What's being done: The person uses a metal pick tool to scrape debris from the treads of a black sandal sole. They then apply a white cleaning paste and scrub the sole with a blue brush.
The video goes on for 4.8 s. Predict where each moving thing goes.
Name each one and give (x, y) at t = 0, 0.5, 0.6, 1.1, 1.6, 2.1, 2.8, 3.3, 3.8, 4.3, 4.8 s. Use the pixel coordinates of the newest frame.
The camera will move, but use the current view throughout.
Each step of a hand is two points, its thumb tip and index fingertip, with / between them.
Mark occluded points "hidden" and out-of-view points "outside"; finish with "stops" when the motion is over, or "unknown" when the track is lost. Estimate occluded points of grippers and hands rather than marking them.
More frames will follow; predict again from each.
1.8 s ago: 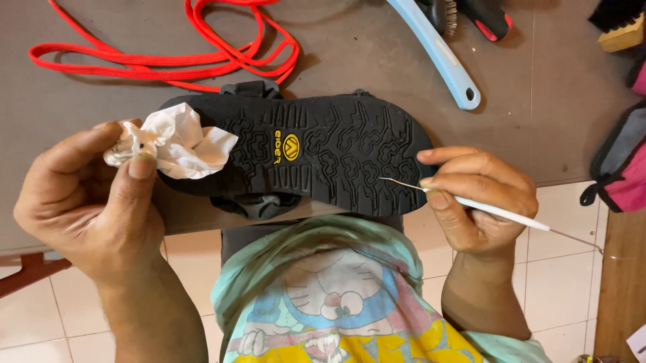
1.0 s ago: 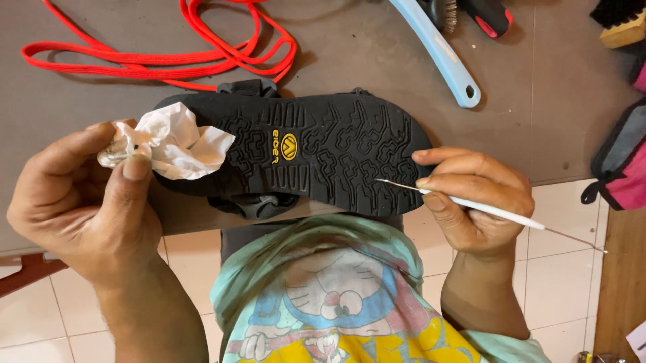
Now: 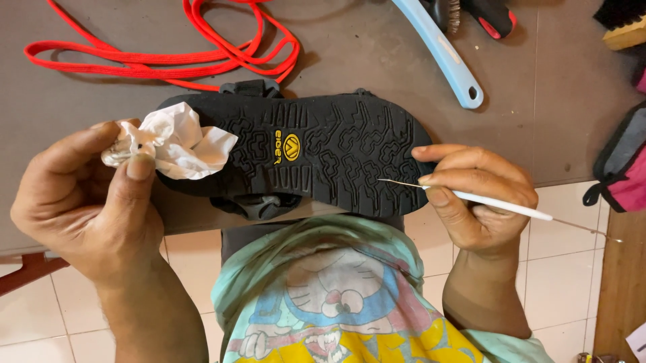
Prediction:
black sandal: (297, 149) (297, 149) (297, 149) (297, 149) (297, 149) (297, 149) (297, 149) (297, 149) (310, 155) (314, 166) (322, 166)
crumpled white tissue: (173, 142) (173, 142) (174, 143) (209, 194) (351, 224) (378, 278) (115, 67) outside stops
white-handled metal pick: (499, 205) (495, 199) (495, 198) (512, 232) (494, 278) (507, 276) (598, 60) (560, 79) stops
white cleaning paste bottle: hidden hidden hidden hidden hidden hidden hidden hidden outside (461, 159) (467, 128)
left hand: (141, 156)/(101, 132) (141, 155)/(101, 134) (141, 156)/(101, 132) (192, 225)/(145, 207) (328, 254)/(319, 219) (340, 277)/(332, 253) (124, 81)/(100, 47) (190, 181)/(133, 113) (258, 211)/(206, 110) (288, 256)/(228, 183) (300, 263)/(238, 190)
right hand: (435, 186)/(428, 180) (432, 178)/(429, 172) (433, 177)/(430, 171) (460, 220)/(439, 200) (434, 275)/(414, 248) (456, 284)/(421, 261) (549, 82)/(594, 133) unknown

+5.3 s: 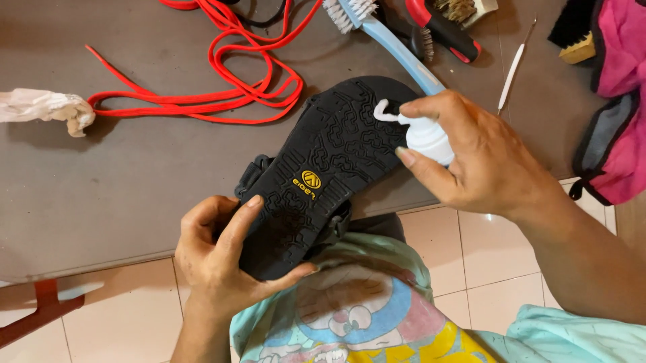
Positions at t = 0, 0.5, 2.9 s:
white cleaning paste bottle: (429, 140) (402, 170) outside
right hand: (408, 157)/(411, 113) (380, 186)/(375, 142) outside

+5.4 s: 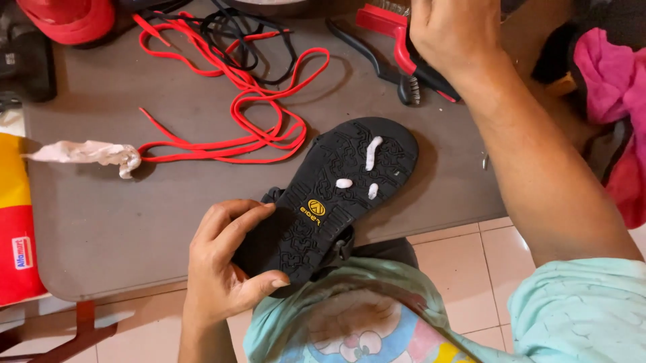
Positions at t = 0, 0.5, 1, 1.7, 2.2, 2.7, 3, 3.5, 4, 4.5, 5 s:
black sandal: (327, 202) (338, 199) (340, 198) (349, 227) (349, 227) (349, 227) (329, 202) (330, 198) (331, 202) (331, 200) (336, 196)
light blue scrub brush: hidden hidden hidden (430, 205) (461, 203) (416, 201) (423, 162) (415, 144) (381, 198) (391, 132) (351, 199)
left hand: (285, 284)/(271, 208) (292, 279)/(275, 211) (288, 284)/(270, 212) (369, 246)/(378, 145) (379, 241)/(393, 163) (383, 237)/(387, 165) (325, 316)/(300, 204) (316, 271)/(310, 225) (321, 269)/(317, 227) (326, 269)/(321, 229) (329, 268)/(322, 228)

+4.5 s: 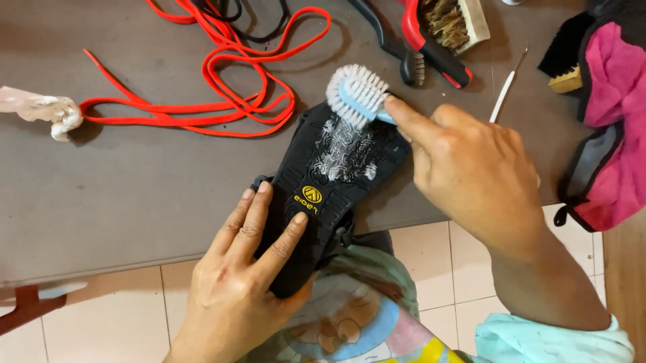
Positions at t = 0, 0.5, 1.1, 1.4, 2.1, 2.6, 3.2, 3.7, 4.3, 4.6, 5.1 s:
black sandal: (323, 189) (329, 184) (340, 178) (345, 180) (348, 189) (347, 190) (347, 188) (347, 185) (349, 179) stops
light blue scrub brush: (386, 111) (338, 180) (403, 137) (426, 136) (370, 168) (362, 161) (347, 170) (355, 167) (411, 185) (373, 147) (384, 132)
left hand: (306, 259)/(305, 217) (310, 258)/(306, 216) (314, 257)/(310, 215) (312, 256)/(310, 214) (309, 265)/(314, 222) stops
right hand: (418, 147)/(384, 108) (387, 187)/(333, 152) (435, 185)/(401, 141) (466, 179)/(430, 134) (410, 203)/(371, 162) (405, 196)/(364, 156) (393, 211)/(353, 167) (403, 208)/(360, 166) (457, 227)/(410, 183) (418, 188)/(379, 146) (428, 176)/(390, 134)

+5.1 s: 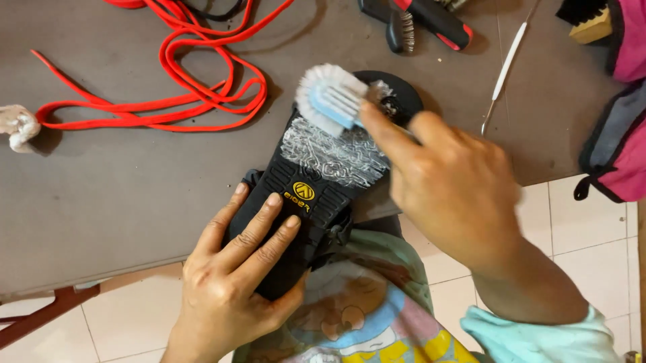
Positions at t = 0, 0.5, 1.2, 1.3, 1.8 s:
light blue scrub brush: (365, 116) (386, 107) (409, 109) (468, 149) (464, 138)
right hand: (418, 160)/(372, 117) (432, 143)/(391, 100) (459, 140)/(417, 100) (508, 170)/(469, 134) (509, 165)/(465, 125)

